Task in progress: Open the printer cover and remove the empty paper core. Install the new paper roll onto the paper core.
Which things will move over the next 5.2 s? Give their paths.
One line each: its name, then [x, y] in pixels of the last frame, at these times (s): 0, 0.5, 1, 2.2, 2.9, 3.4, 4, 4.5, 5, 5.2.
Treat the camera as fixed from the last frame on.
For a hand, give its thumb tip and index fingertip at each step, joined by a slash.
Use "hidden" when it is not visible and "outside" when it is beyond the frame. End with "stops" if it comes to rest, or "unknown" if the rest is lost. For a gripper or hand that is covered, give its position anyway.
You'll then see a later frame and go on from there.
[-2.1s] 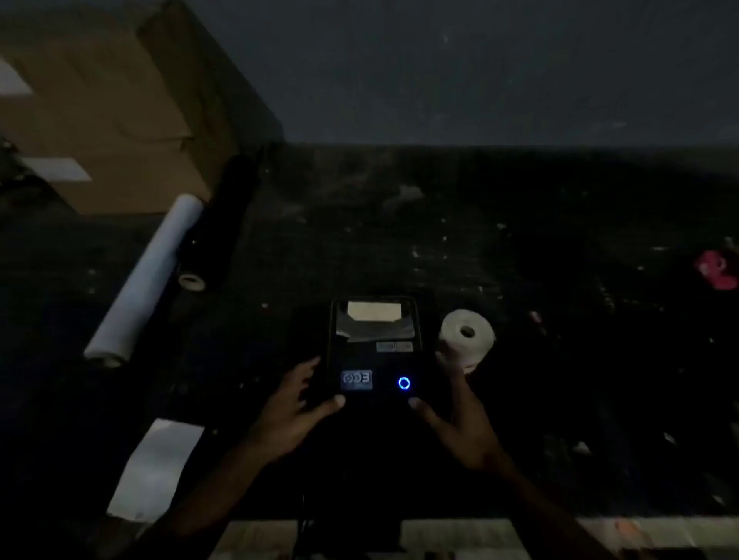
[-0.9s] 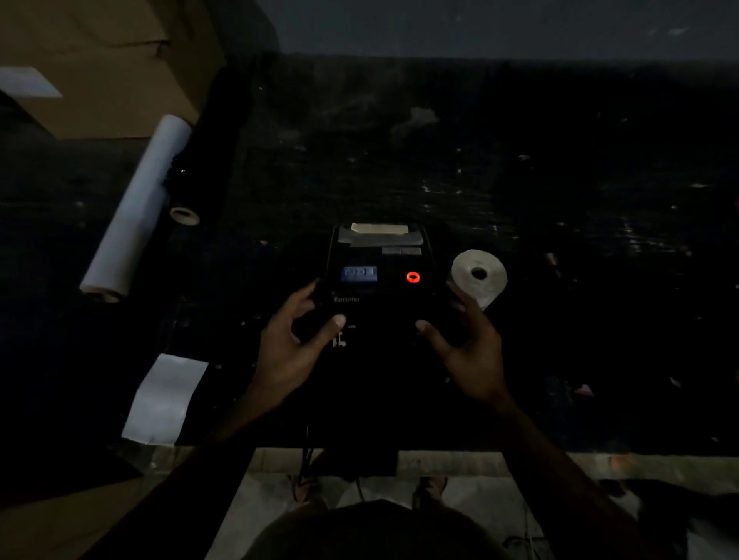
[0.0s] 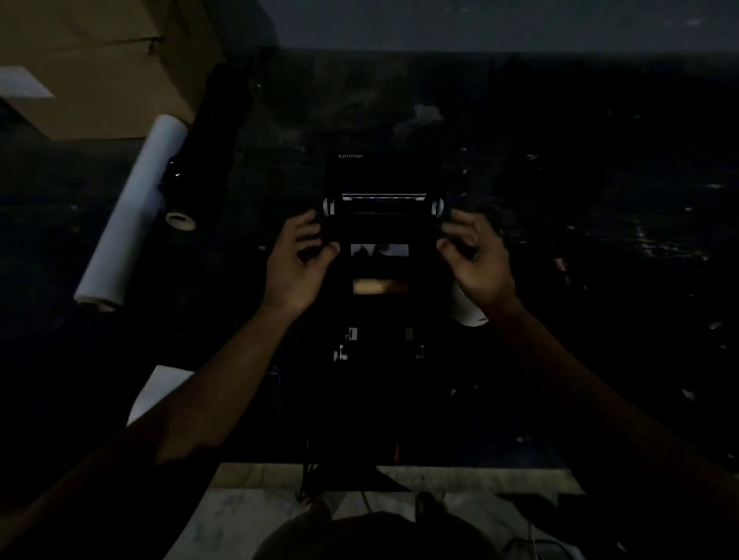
brown cardboard core: [379, 286] [377, 286] [397, 290] [481, 353] [469, 318] [494, 388] stops
white label paper roll: [468, 308] [468, 308] [468, 308] [468, 308] [468, 308] [468, 308] [468, 308] [485, 293] [499, 297] [489, 304]
black roll spindle: hidden [405, 286] [430, 292] [516, 377] [530, 371] [548, 385] hidden hidden hidden hidden
black spindle end disc: hidden hidden [359, 284] [447, 328] [434, 297] hidden hidden hidden hidden hidden
small orange sticker: hidden hidden hidden [501, 319] [501, 319] [501, 319] hidden hidden [516, 300] [508, 314]
left hand: [336, 249]/[316, 219] [353, 300]/[345, 277] [364, 289]/[361, 285] [456, 328]/[449, 327] [441, 293]/[439, 293] [495, 361]/[485, 355] [509, 319]/[484, 285] [501, 316]/[483, 291] [496, 281]/[477, 289] [487, 291]/[470, 300]
right hand: [442, 247]/[451, 223] [412, 294]/[412, 276] [434, 294]/[446, 293] [521, 390]/[521, 382] [573, 397]/[571, 384] [549, 382]/[559, 377] [538, 384]/[547, 380] [539, 384]/[547, 378] [523, 326]/[537, 317] [501, 320]/[514, 309]

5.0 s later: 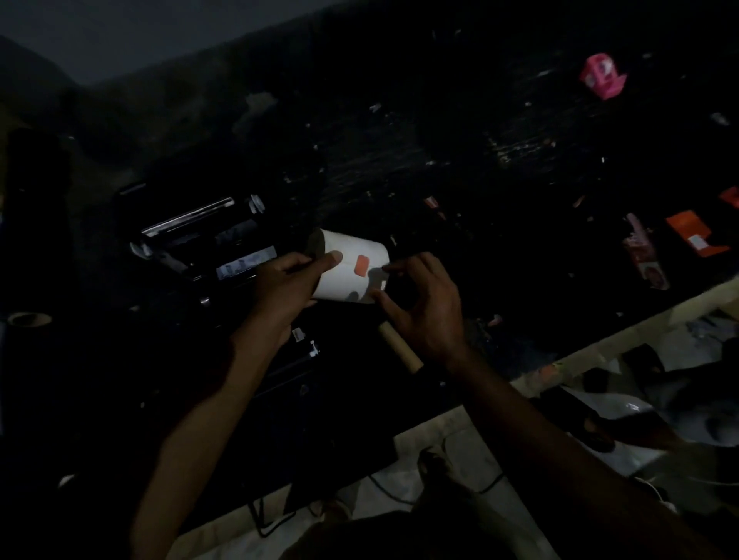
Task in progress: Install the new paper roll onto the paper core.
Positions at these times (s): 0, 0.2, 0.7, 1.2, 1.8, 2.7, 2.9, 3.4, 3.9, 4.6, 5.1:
white label paper roll: [349, 268] [336, 281] [316, 299] [302, 309] [290, 311] [264, 321] [268, 325] [260, 340] [266, 332] [266, 330] [259, 327]
black roll spindle: hidden hidden hidden hidden [408, 303] [309, 305] [312, 310] [304, 325] [311, 316] stops
black spindle end disc: hidden hidden hidden hidden hidden hidden hidden hidden hidden [430, 313] [302, 313]
small orange sticker: [361, 266] [351, 284] [391, 286] hidden hidden [399, 354] stops
left hand: [339, 254]/[328, 268] [325, 270]/[316, 284] [291, 292]/[289, 304] [269, 302]/[270, 299] [248, 317]/[258, 312] [220, 332]/[236, 322] [225, 336]/[239, 325] [213, 351]/[229, 344] [216, 344]/[232, 336] [216, 341]/[232, 333] [213, 337]/[233, 328]
right hand: [374, 288]/[388, 272] [348, 293]/[359, 276] [396, 288]/[400, 292] [398, 368]/[395, 347] [430, 304]/[437, 301] [368, 290]/[363, 259] [331, 313]/[336, 301] [384, 315]/[383, 307] [415, 319]/[419, 318] [406, 315]/[418, 302] [316, 322]/[323, 295]

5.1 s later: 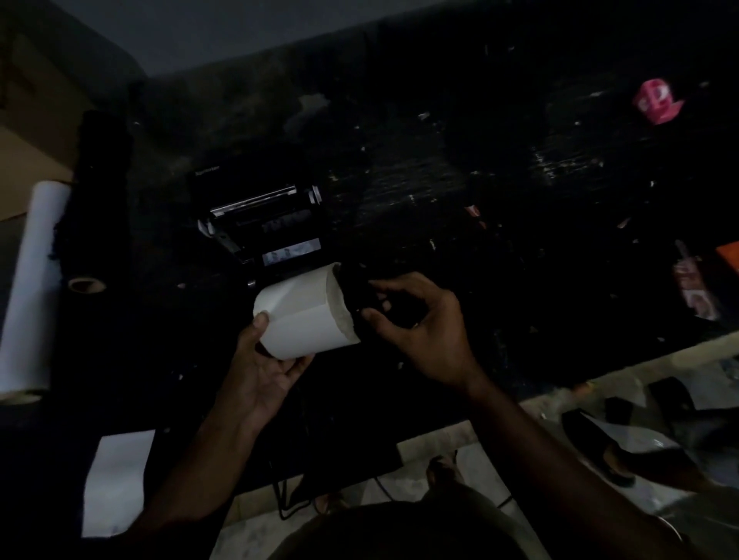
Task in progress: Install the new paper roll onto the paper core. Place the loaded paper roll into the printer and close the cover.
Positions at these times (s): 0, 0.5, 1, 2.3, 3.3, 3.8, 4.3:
white label paper roll: [305, 312] [323, 311] [404, 277] [498, 306] [421, 290] [306, 308] [259, 316]
black roll spindle: [354, 303] [375, 304] [356, 269] [460, 291] [371, 286] hidden hidden
black spindle end disc: [356, 300] [370, 305] [451, 291] [544, 332] [467, 301] [344, 284] [291, 290]
black spindle end disc: hidden hidden hidden [403, 261] [379, 284] hidden hidden
left hand: [266, 316]/[281, 310] [290, 309]/[295, 305] [383, 269]/[366, 271] [403, 270]/[406, 245] [366, 305]/[370, 271] [274, 328]/[286, 320] [235, 346]/[241, 332]
right hand: [369, 310]/[376, 285] [372, 315]/[376, 296] [439, 273]/[425, 280] [547, 309]/[518, 303] [456, 285]/[438, 287] [318, 307]/[344, 277] [281, 311]/[287, 275]

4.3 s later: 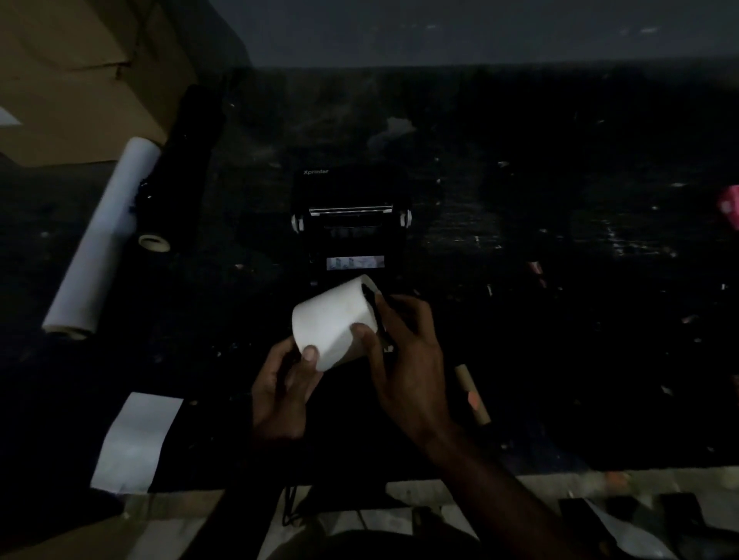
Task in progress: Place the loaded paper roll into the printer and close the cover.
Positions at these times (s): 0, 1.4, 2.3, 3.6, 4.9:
white label paper roll: [337, 322] [357, 298] stops
black spindle end disc: [373, 305] [389, 292] hidden hidden hidden
left hand: [308, 345]/[310, 331] [334, 309]/[325, 293] [335, 314]/[325, 320] [335, 335]/[327, 332] [348, 386]/[347, 350]
right hand: [364, 324]/[375, 290] [377, 307]/[389, 292] [375, 318]/[391, 318] [386, 331]/[394, 316] [358, 384]/[367, 351]

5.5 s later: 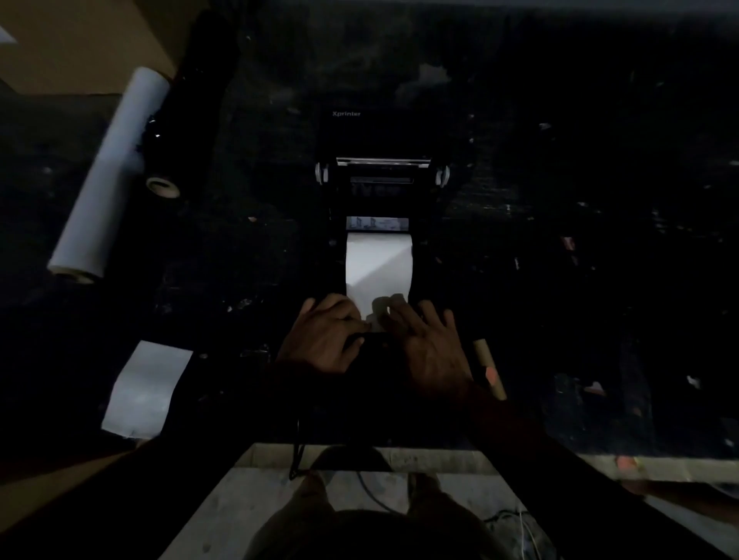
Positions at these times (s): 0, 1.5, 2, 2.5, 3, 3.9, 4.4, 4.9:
black printer cover: [382, 159] [382, 159] [382, 159] [384, 158] [379, 241] [377, 280] stops
left hand: [359, 341]/[364, 329] [360, 339]/[356, 338] [366, 359]/[358, 365] [335, 128]/[328, 136] [327, 260]/[315, 242] [331, 341]/[317, 303] stops
right hand: [385, 348]/[386, 309] [398, 346]/[404, 341] [400, 377]/[403, 370] [437, 105]/[453, 152] [436, 265]/[454, 250] [420, 346]/[440, 311] stops

